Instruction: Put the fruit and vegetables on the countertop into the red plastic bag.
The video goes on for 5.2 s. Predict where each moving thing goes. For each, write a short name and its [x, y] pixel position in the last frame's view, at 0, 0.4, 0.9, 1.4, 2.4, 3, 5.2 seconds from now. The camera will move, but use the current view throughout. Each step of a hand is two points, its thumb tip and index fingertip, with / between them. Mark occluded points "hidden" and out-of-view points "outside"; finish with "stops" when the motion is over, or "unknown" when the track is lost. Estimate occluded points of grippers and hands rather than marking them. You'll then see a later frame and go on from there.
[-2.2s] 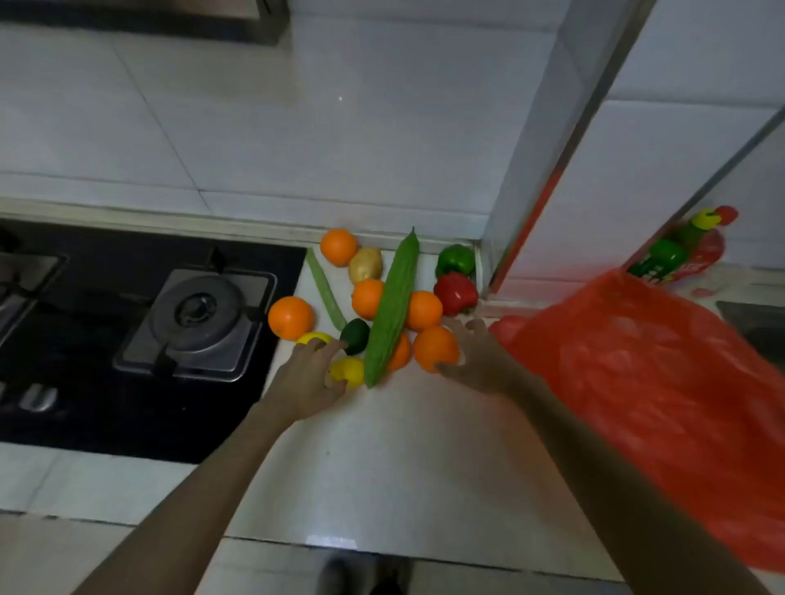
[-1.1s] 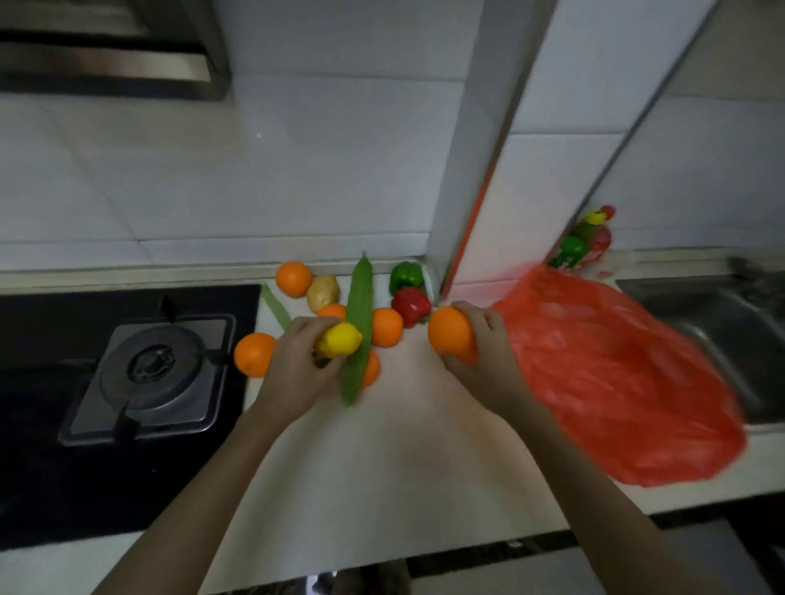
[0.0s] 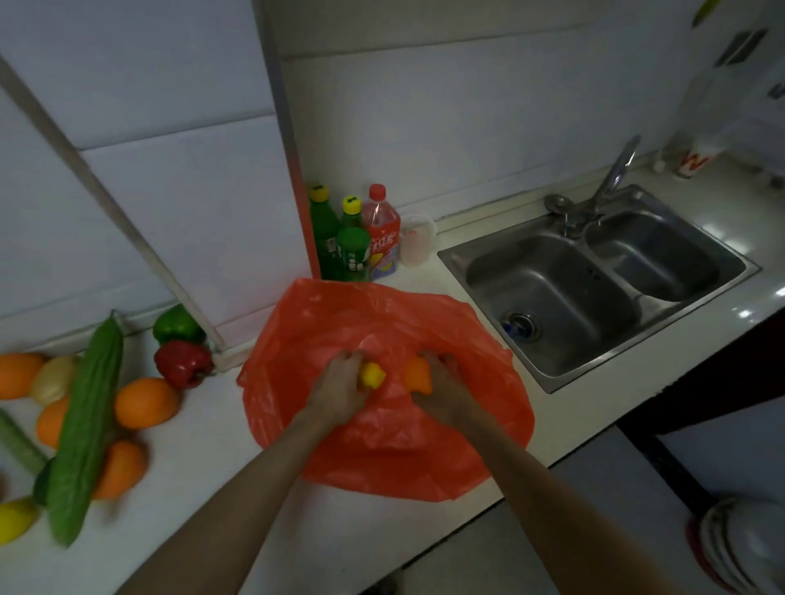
yellow lemon: [372, 375] [366, 388] stops
yellow lemon: [14, 520] [14, 520] [14, 520] [14, 520] [30, 512] [26, 489] [325, 377]
orange: [119, 469] [119, 469] [119, 469] [119, 469] [122, 466] [173, 436] [367, 358]
left hand: [369, 389]/[366, 357] [365, 398]/[358, 363] [243, 419]/[232, 380] outside outside outside [317, 371]/[321, 339]
right hand: [412, 393]/[418, 346] [407, 391]/[412, 344] [275, 401]/[272, 341] [89, 490]/[92, 419] [61, 503]/[75, 468] [135, 477]/[155, 417] [345, 367]/[352, 337]

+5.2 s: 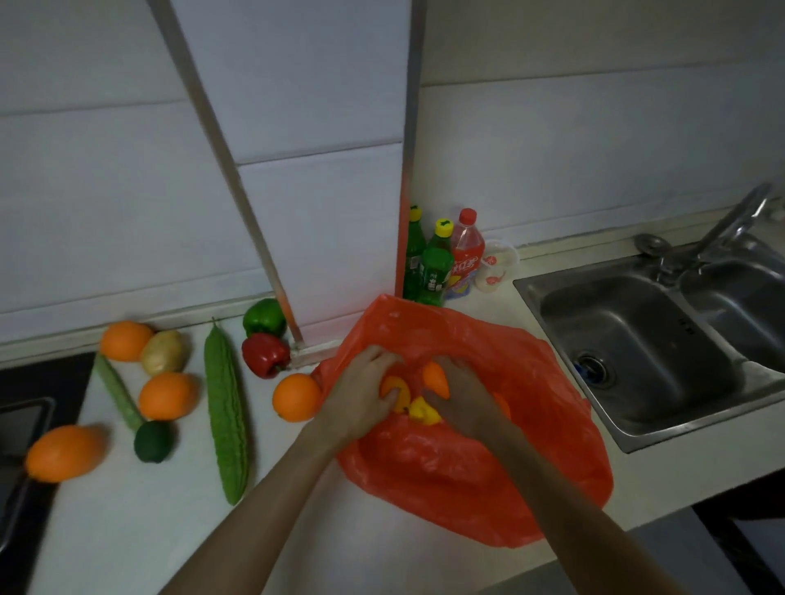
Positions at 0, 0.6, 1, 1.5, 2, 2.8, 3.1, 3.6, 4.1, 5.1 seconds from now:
dark green lime: [153, 440] [153, 440] [153, 440] [158, 440] [135, 458] [310, 530] [385, 494] [391, 410] [372, 420] hidden
long green gourd: [226, 411] [226, 411] [226, 411] [229, 409] [223, 433] outside outside [456, 437] [449, 388] [444, 415]
left hand: [396, 388]/[403, 357] [168, 436]/[165, 407] [122, 450]/[127, 421] [155, 446]/[158, 444] [132, 472]/[143, 445] [319, 566]/[327, 517] [392, 527]/[405, 481] [391, 427]/[408, 398] [369, 438]/[381, 411] [235, 529]/[221, 481]
right hand: [421, 388]/[429, 358] [232, 402]/[237, 361] [197, 420]/[199, 383] [212, 433]/[200, 382] [200, 460]/[190, 402] outside outside/[476, 536] [448, 429]/[477, 391] [430, 379]/[473, 360] [324, 463]/[333, 399]

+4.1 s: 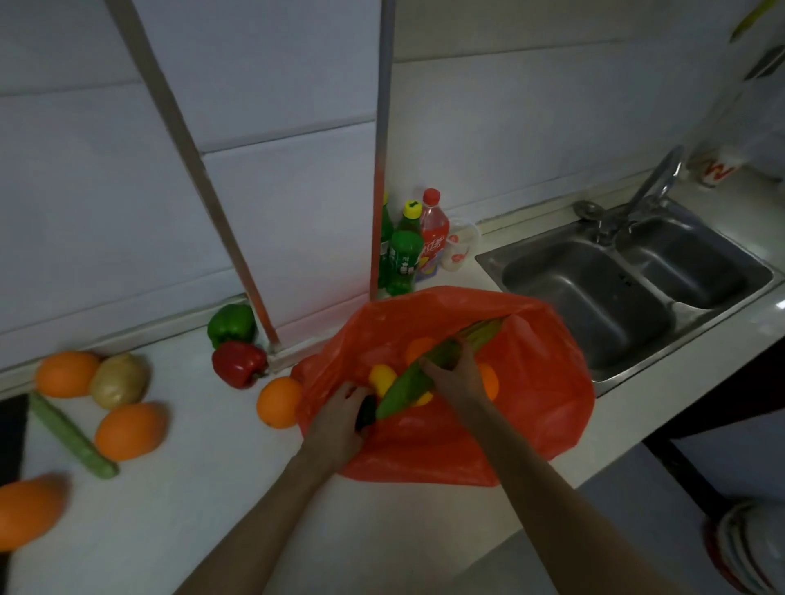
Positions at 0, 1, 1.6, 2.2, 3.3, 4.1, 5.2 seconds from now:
long green gourd: [438, 366] [438, 394] stops
orange: [27, 512] [27, 512] [27, 512] [37, 500] [292, 403] [355, 381] [346, 387]
orange: [281, 402] [281, 402] [281, 402] [270, 403] [410, 356] [389, 341] [389, 343]
left hand: [367, 430]/[374, 400] [253, 551]/[226, 505] outside [21, 530]/[20, 480] [292, 434]/[288, 374] [362, 404]/[360, 363] [101, 494]/[67, 461]
right hand: [420, 360]/[455, 335] [340, 462]/[338, 395] [190, 482]/[203, 415] [249, 435]/[247, 379] [388, 393]/[408, 337] [390, 357]/[386, 319] [188, 420]/[183, 367]

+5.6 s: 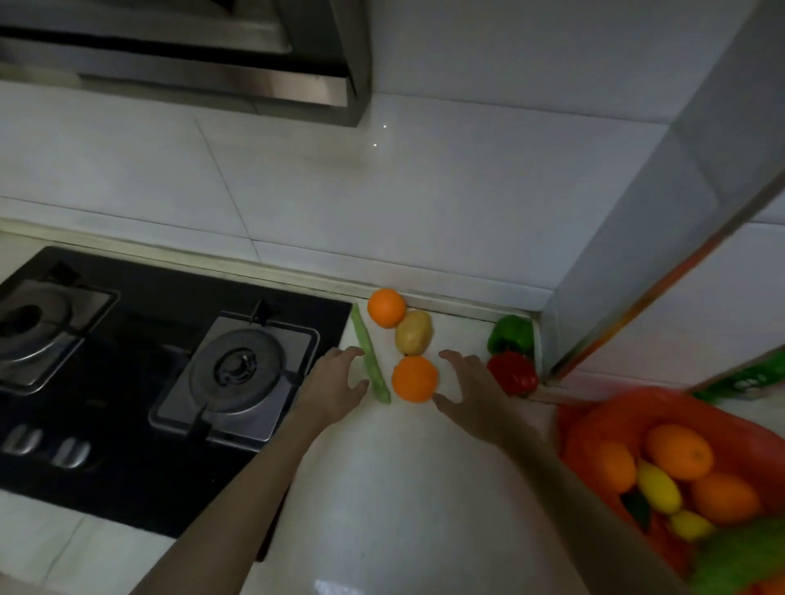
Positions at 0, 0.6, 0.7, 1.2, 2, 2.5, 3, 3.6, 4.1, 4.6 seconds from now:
thin green bean pod: [369, 353] [369, 352] [368, 352] [362, 369] [675, 480] [707, 543] [697, 555] [688, 561] stops
orange: [415, 379] [409, 376] [410, 376] [433, 374] [770, 521] outside outside outside outside outside
left hand: [368, 381]/[362, 351] [379, 362]/[376, 355] [377, 364]/[377, 347] [371, 387]/[370, 355] [678, 505]/[700, 468] [713, 572]/[730, 535] [695, 572]/[715, 542] [573, 501]/[578, 458] [382, 449]/[381, 400] [419, 377]/[412, 337]
right hand: [430, 395]/[441, 349] [402, 393]/[410, 345] [402, 392]/[413, 345] [423, 392]/[437, 343] [757, 542]/outside outside outside outside [503, 475]/[538, 419] [500, 396]/[519, 352]

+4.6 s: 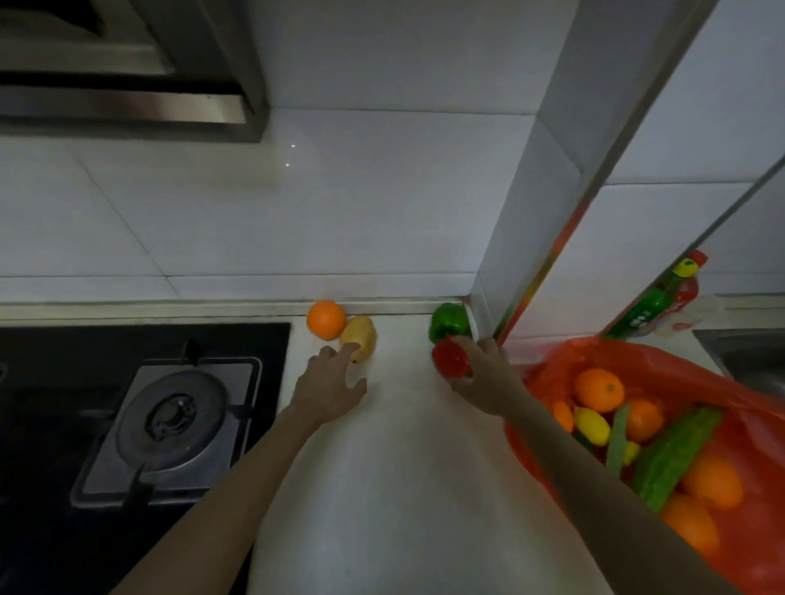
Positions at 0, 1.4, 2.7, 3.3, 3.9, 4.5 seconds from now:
potato: [358, 337] [512, 398] [608, 427] stops
red bell pepper: [450, 357] [605, 443] [648, 405] [656, 407] stops
left hand: [368, 380]/[355, 343] [510, 433]/[523, 385] [607, 426]/[603, 379] [420, 419]/[397, 378] [325, 369]/[312, 333] [342, 330]/[336, 303]
right hand: [447, 380]/[456, 335] [597, 462]/[634, 415] [677, 416]/[689, 383] [515, 413]/[516, 369] [421, 358]/[437, 320] [425, 334]/[438, 305]

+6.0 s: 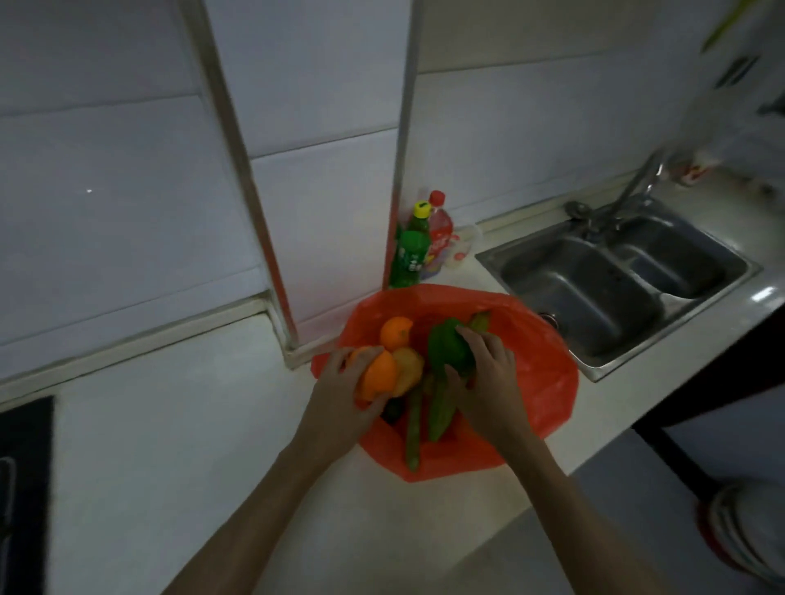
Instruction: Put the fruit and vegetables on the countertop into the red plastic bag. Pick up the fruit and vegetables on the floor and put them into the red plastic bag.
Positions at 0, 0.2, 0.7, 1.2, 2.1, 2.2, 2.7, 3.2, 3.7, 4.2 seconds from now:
orange: [374, 373] [425, 382] [451, 368] [446, 364] [452, 400] [452, 400] hidden hidden hidden hidden
green bell pepper: [450, 346] [485, 351] [494, 335] [530, 339] [550, 396] [550, 396] hidden hidden hidden hidden
left hand: [391, 391]/[382, 345] [441, 402]/[435, 355] [467, 386]/[458, 340] [455, 382]/[446, 339] outside outside outside outside outside outside
right hand: [447, 366]/[459, 324] [482, 367]/[494, 328] [491, 346]/[505, 315] [489, 357]/[505, 321] outside outside unknown

